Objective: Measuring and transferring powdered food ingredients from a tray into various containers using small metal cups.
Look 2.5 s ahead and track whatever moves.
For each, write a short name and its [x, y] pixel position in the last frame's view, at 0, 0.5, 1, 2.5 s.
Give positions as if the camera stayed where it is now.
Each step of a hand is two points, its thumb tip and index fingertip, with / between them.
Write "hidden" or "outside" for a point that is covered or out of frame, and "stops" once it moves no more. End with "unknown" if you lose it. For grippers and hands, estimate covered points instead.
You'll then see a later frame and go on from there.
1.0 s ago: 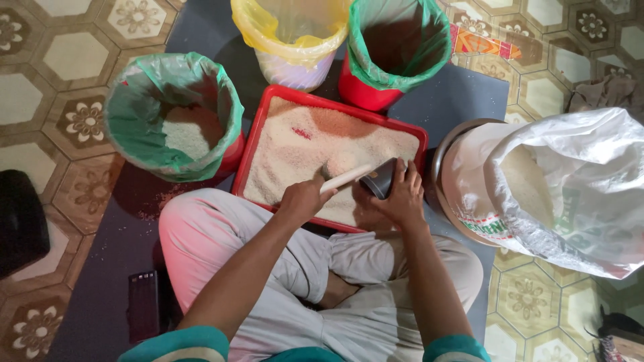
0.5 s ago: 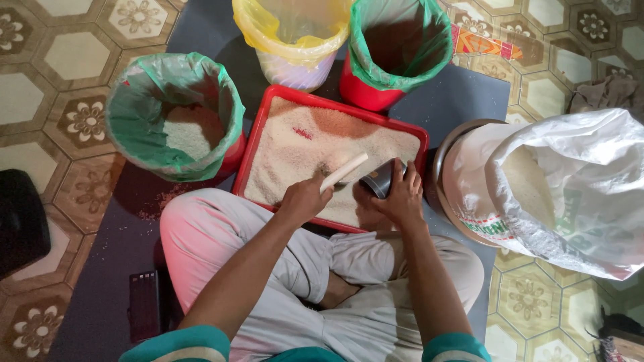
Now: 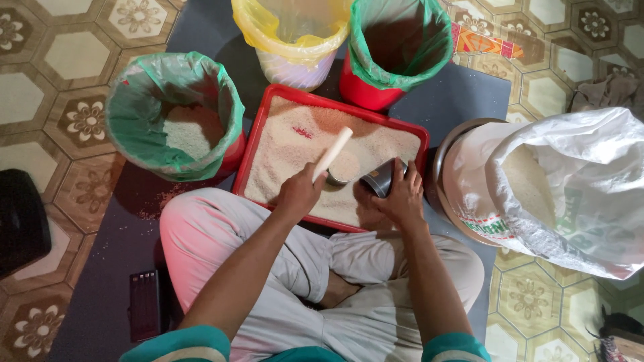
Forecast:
white leveling stick: [331, 155] [350, 182] [345, 173] [344, 170]
left hand: [322, 177]/[316, 173] [337, 196]/[327, 193] [334, 188]/[323, 187] [334, 188]/[324, 183]

